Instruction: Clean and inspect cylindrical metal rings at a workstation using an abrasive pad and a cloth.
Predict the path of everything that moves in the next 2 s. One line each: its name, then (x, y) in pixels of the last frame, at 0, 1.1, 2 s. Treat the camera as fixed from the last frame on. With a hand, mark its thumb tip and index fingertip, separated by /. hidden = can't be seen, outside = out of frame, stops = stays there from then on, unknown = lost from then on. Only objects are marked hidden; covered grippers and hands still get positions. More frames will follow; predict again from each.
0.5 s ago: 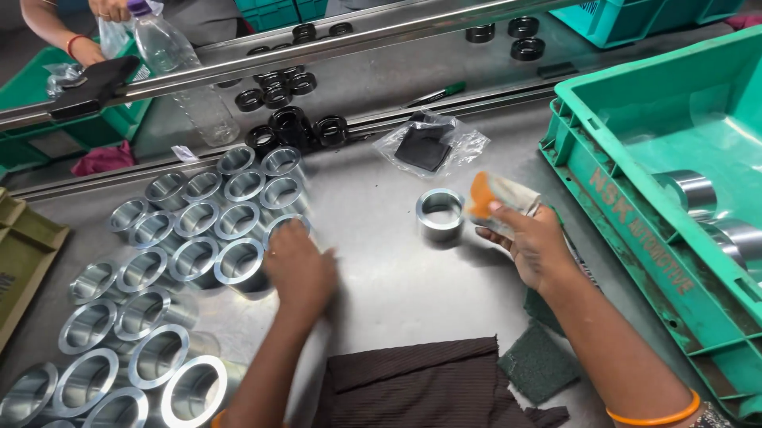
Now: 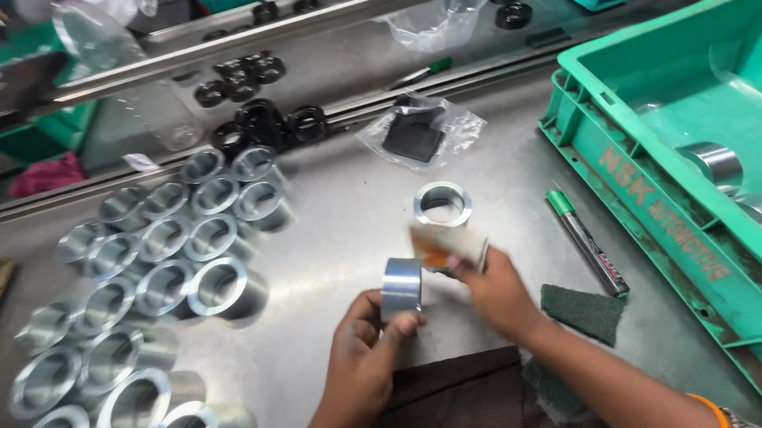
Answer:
silver metal ring: (401, 289) (411, 344) (420, 334)
white and orange cloth: (449, 247) (416, 319) (439, 292)
left hand: (406, 315)/(402, 305) (408, 332)/(416, 324) (436, 366)/(440, 359)
right hand: (449, 265)/(434, 249) (396, 324)/(381, 288) (419, 322)/(405, 309)

